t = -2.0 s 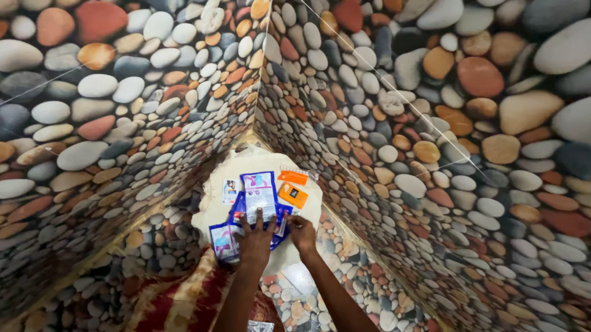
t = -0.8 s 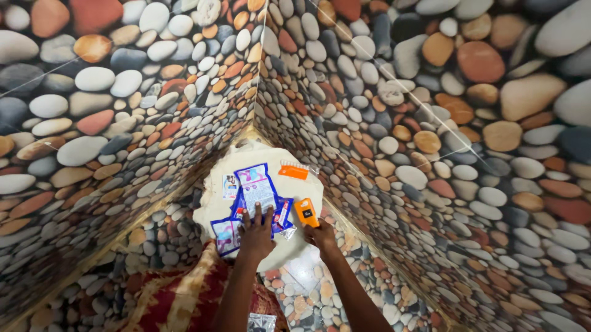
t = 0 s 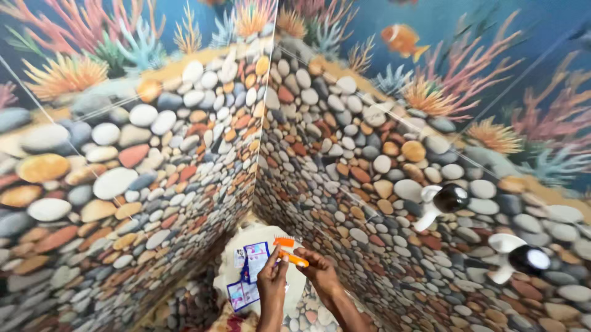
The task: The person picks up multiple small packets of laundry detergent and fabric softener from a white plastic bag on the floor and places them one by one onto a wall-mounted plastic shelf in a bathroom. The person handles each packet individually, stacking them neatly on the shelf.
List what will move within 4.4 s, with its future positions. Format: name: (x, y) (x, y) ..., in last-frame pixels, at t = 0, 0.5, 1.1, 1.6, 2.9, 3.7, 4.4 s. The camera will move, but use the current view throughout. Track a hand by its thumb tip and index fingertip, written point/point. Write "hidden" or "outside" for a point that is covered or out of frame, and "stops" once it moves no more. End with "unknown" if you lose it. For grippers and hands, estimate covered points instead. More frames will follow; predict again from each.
orange wrapped soap bar: (294, 258) (320, 246) (546, 291) outside hidden hidden hidden
left hand: (287, 258)/(279, 246) (294, 240)/(302, 229) (494, 227)/(502, 216) outside unknown
right hand: (302, 266)/(299, 250) (343, 261)/(338, 243) outside outside unknown

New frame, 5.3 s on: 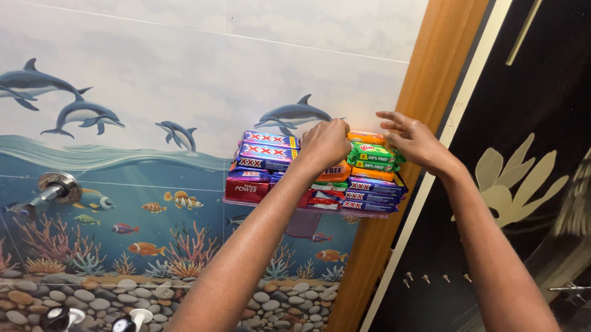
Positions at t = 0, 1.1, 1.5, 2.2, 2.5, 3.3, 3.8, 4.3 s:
left hand: (341, 142)/(344, 139) (330, 142)/(331, 142) (302, 162)/(301, 148) (210, 186)/(214, 166) (198, 199)/(201, 174) (187, 267)/(185, 239) (173, 312)/(165, 293) outside
right hand: (387, 135)/(378, 114) (388, 132)/(388, 114) (350, 144)/(352, 114) (255, 182)/(247, 150) (235, 195)/(227, 164) (200, 252)/(192, 240) (192, 292)/(190, 284) (179, 330)/(180, 319)

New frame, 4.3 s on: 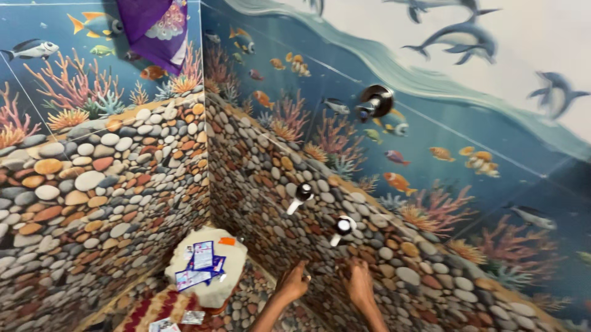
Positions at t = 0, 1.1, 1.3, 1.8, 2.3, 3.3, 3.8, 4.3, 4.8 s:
blue Surf Excel detergent pouch: (203, 255) (203, 255) (203, 255) (203, 255) (203, 255) (205, 252) (211, 254) (198, 260) (257, 248)
left hand: (307, 278)/(305, 260) (203, 328)/(201, 314) (204, 328)/(202, 313) (214, 322)/(219, 301) (219, 301)/(218, 292) (213, 299)/(208, 283) (212, 278)/(208, 269) (218, 249)/(221, 233) (259, 238)/(255, 187)
right hand: (338, 270)/(341, 261) (235, 309)/(234, 306) (234, 315)/(231, 311) (230, 316)/(230, 308) (222, 304)/(222, 300) (226, 264)/(223, 261) (242, 248)/(243, 241) (251, 253)/(245, 245) (288, 244)/(284, 239)

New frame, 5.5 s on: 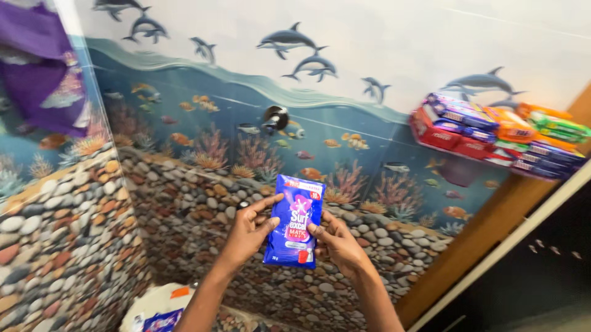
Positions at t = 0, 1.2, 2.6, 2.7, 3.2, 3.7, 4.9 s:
blue Surf Excel detergent pouch: (295, 222) (471, 121) (453, 117) (451, 116) (453, 116) (445, 115) (447, 117)
left hand: (278, 222)/(283, 196) (441, 105)/(436, 93) (471, 151)/(469, 102) (470, 148)/(463, 106) (472, 139)/(454, 100) (463, 138)/(453, 102) (474, 144)/(455, 101)
right hand: (309, 222)/(306, 211) (532, 124)/(545, 105) (485, 121)/(479, 108) (483, 124)/(475, 113) (500, 107)/(493, 99) (488, 116)/(480, 111) (499, 125)/(491, 117)

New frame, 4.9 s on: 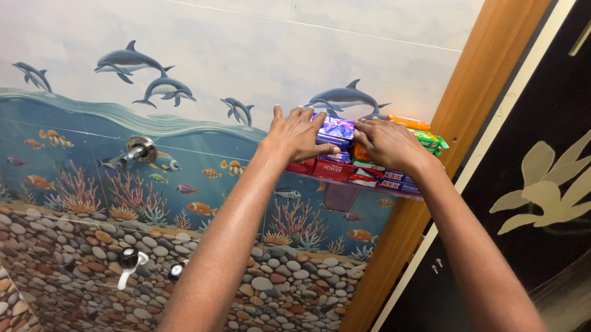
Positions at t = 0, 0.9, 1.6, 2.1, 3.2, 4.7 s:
blue Surf Excel detergent pouch: (336, 126) (340, 111) stops
left hand: (339, 154)/(323, 111) (259, 180)/(259, 177) (214, 244)/(212, 246) (193, 272)/(196, 282) outside outside
right hand: (356, 133)/(357, 125) (298, 178)/(292, 177) (276, 232)/(263, 216) (250, 271)/(239, 246) outside outside

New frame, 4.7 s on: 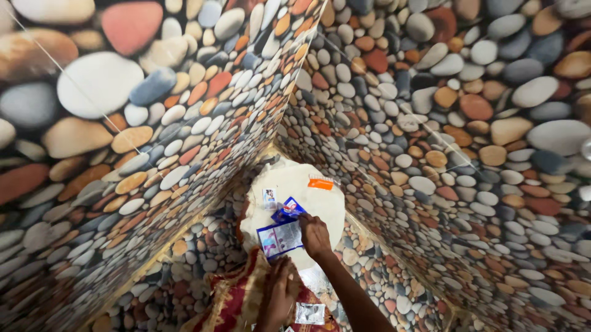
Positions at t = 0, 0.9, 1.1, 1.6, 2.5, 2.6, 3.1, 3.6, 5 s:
blue Surf Excel detergent pouch: (300, 216) (289, 287) (288, 272) (341, 247) (492, 321) outside hidden hidden hidden
left hand: (289, 273)/(288, 257) (267, 244)/(294, 218) (267, 227)/(304, 195) (287, 220)/(348, 155) (422, 167)/(477, 301) unknown
right hand: (304, 229)/(300, 220) (235, 250)/(258, 206) (221, 305)/(240, 238) (326, 273)/(350, 172) (588, 299)/(550, 260) outside/(581, 247) outside unknown

